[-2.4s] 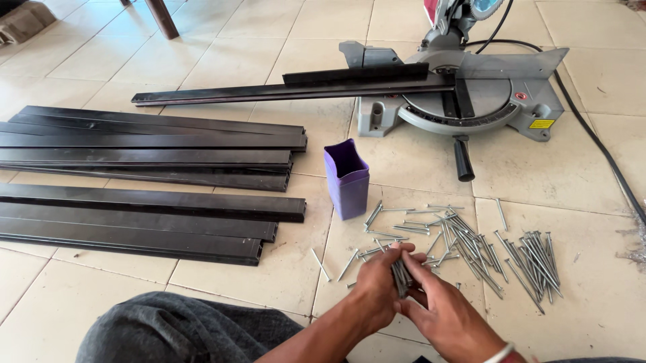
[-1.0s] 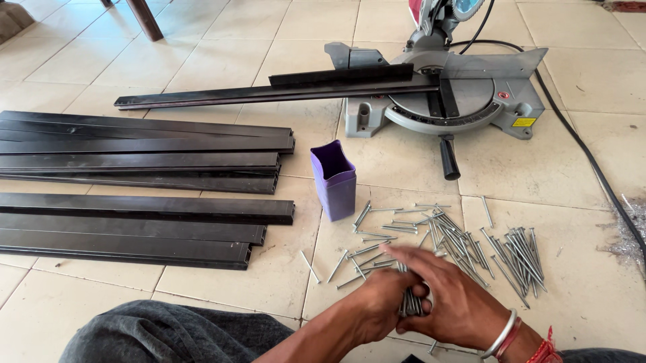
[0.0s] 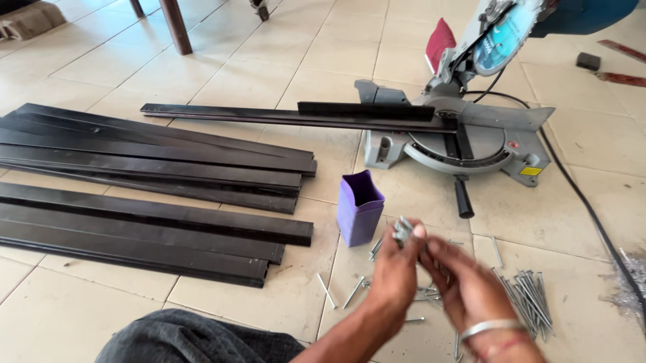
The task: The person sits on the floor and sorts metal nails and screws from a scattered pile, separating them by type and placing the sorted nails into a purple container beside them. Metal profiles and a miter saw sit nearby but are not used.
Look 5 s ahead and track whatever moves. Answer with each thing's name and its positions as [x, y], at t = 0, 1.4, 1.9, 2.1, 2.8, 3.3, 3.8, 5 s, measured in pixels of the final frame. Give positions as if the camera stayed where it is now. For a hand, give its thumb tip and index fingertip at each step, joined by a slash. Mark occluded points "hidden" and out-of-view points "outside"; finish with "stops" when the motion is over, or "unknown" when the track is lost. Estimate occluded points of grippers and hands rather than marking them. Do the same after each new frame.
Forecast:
bunch of silver nails: hidden hidden hidden hidden [373, 293] [373, 297] hidden [398, 283]
few silver nails: hidden hidden [422, 294] [400, 300] [400, 302] [399, 305] [397, 303] [426, 277]
left hand: [416, 229]/[414, 228] [367, 222]/[330, 175] [377, 300]/[338, 278] [373, 317]/[339, 284] [371, 304]/[354, 288] [367, 304]/[362, 295] [353, 289]/[345, 281] [423, 294]/[413, 302]
right hand: [442, 246]/[428, 235] [431, 273]/[426, 262] [420, 306]/[417, 275] [417, 308]/[420, 299] [410, 306]/[416, 305] [408, 307]/[409, 300] [418, 313]/[413, 303] [428, 273]/[426, 282]

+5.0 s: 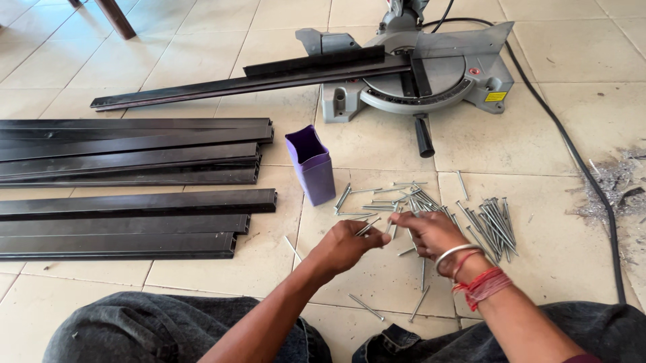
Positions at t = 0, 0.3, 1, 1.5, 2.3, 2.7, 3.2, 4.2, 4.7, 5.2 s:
bunch of silver nails: [365, 229] [362, 228] [354, 228] [355, 228] [357, 229] [360, 218] [362, 242] [370, 235] [385, 245] [377, 236]
few silver nails: [395, 219] [407, 216] [487, 207] [413, 227] [393, 245] [387, 240] [386, 229] hidden hidden hidden
left hand: [388, 235]/[382, 245] [370, 206]/[376, 234] [353, 263]/[346, 240] [357, 245]/[343, 212] [347, 250]/[342, 234] [361, 229]/[357, 239] [359, 219]/[377, 229] [353, 216]/[382, 222] [382, 231]/[398, 233] [359, 212]/[389, 224]
right hand: [396, 215]/[396, 223] [410, 205]/[416, 214] [479, 220]/[493, 218] [405, 231]/[415, 226] [396, 234]/[381, 238] [391, 236]/[380, 234] [385, 227]/[380, 222] [383, 231]/[380, 218] [393, 227]/[398, 223] [401, 242]/[391, 233]

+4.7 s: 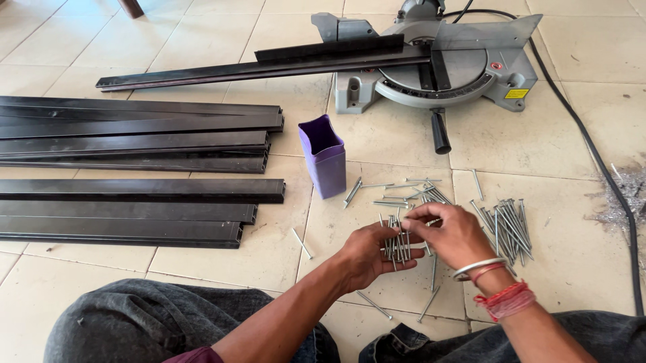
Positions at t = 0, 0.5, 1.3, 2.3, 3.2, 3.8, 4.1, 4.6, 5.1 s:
bunch of silver nails: [395, 242] [386, 232] [391, 235] [399, 243] [395, 238] [397, 236] [397, 238] [393, 235] [370, 216]
left hand: [392, 227]/[408, 230] [369, 207]/[399, 220] [367, 203]/[406, 223] [382, 207]/[416, 238] [375, 204]/[407, 227] [400, 230]/[406, 234] [399, 233]/[406, 238] [397, 229]/[405, 237] [373, 208]/[383, 216]
right hand: [405, 224]/[410, 220] [413, 240]/[403, 230] [403, 240]/[410, 231] [418, 226]/[420, 214] [401, 219]/[405, 210] [383, 272]/[380, 194] [384, 266]/[382, 213] [387, 264]/[380, 207] [386, 219]/[396, 209]

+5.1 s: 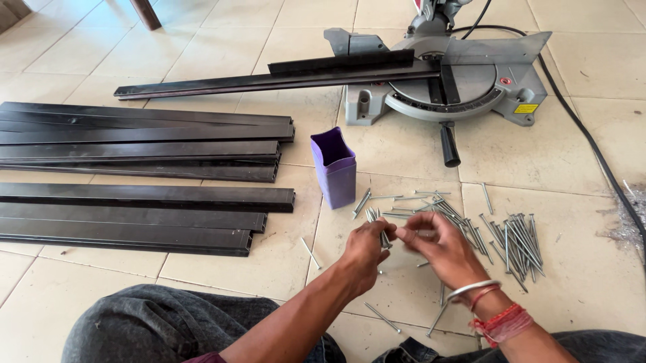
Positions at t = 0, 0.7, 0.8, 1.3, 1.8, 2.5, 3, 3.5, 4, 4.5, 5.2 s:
bunch of silver nails: [378, 228] [389, 220] [389, 220] [405, 220] [408, 219] [410, 218] [426, 198] [357, 137] hidden hidden hidden
left hand: [381, 220]/[392, 228] [391, 217]/[399, 217] [390, 216]/[399, 217] [397, 208]/[396, 213] [398, 214]/[399, 212] [397, 214]/[399, 215] [387, 154]/[370, 127] [359, 170]/[327, 131] [357, 168]/[322, 129] [313, 227]/[313, 200] [353, 289]/[352, 271]
right hand: [395, 232]/[405, 221] [409, 229]/[399, 223] [410, 226]/[400, 221] [426, 218]/[417, 216] [427, 217]/[417, 218] [425, 222]/[420, 214] [446, 199]/[444, 190] [361, 133]/[361, 121] [394, 163]/[400, 151] [412, 277]/[415, 266] [382, 278]/[388, 271]

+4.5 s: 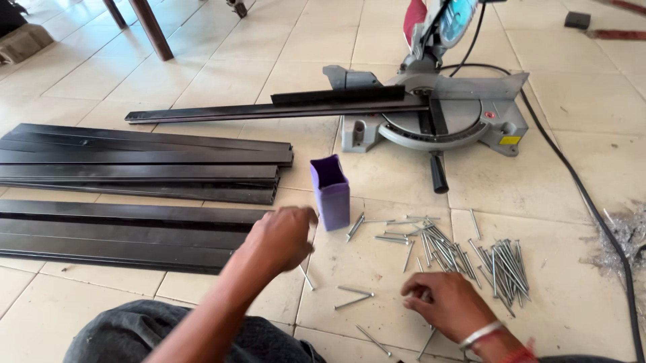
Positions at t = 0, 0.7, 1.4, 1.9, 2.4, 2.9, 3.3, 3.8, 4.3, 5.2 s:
bunch of silver nails: hidden [360, 300] [364, 276] [381, 266] [367, 335] [348, 294] [356, 295] [352, 251] [361, 259] [368, 293]
left hand: [308, 250]/[309, 224] [346, 314]/[346, 296] [365, 288]/[364, 287] [307, 274]/[320, 276] [332, 288]/[338, 286] [361, 259]/[364, 294] [373, 273]/[376, 298] [358, 253]/[365, 261] [369, 256]/[375, 265] [369, 300]/[357, 305]
right hand: [404, 302]/[407, 291] [374, 303]/[381, 295] [375, 283]/[365, 289] [392, 275]/[385, 280] [375, 349]/[388, 342] [382, 311]/[380, 302] [405, 277]/[399, 262] [443, 313]/[433, 303] [454, 320]/[463, 321] [404, 321]/[410, 325]

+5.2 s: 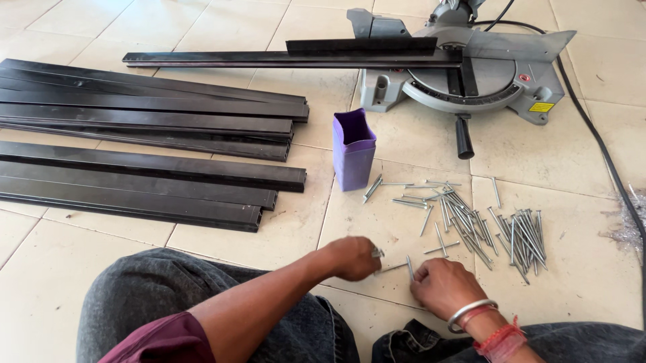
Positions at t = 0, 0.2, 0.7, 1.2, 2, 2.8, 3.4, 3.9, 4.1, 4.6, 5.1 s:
bunch of silver nails: [378, 254] [384, 264] [354, 244] [369, 268] [368, 239] [372, 231] [369, 229] [361, 237] [358, 239] [365, 263] [370, 250]
left hand: [378, 261]/[365, 266] [382, 276]/[384, 283] [375, 215]/[374, 242] [383, 225]/[388, 273] [382, 233]/[383, 237] [389, 235]/[375, 251] [382, 232]/[376, 243] [376, 222]/[373, 236] [374, 210]/[373, 231] [369, 205]/[395, 251] [369, 208]/[386, 244]
right hand: [414, 282]/[418, 287] [397, 273]/[399, 277] [403, 290]/[406, 277] [395, 262]/[395, 245] [447, 256]/[454, 256] [455, 222]/[440, 201] [414, 224]/[413, 213] [414, 229]/[415, 220] [412, 231]/[412, 222] [382, 252]/[377, 248] [388, 223]/[391, 208]

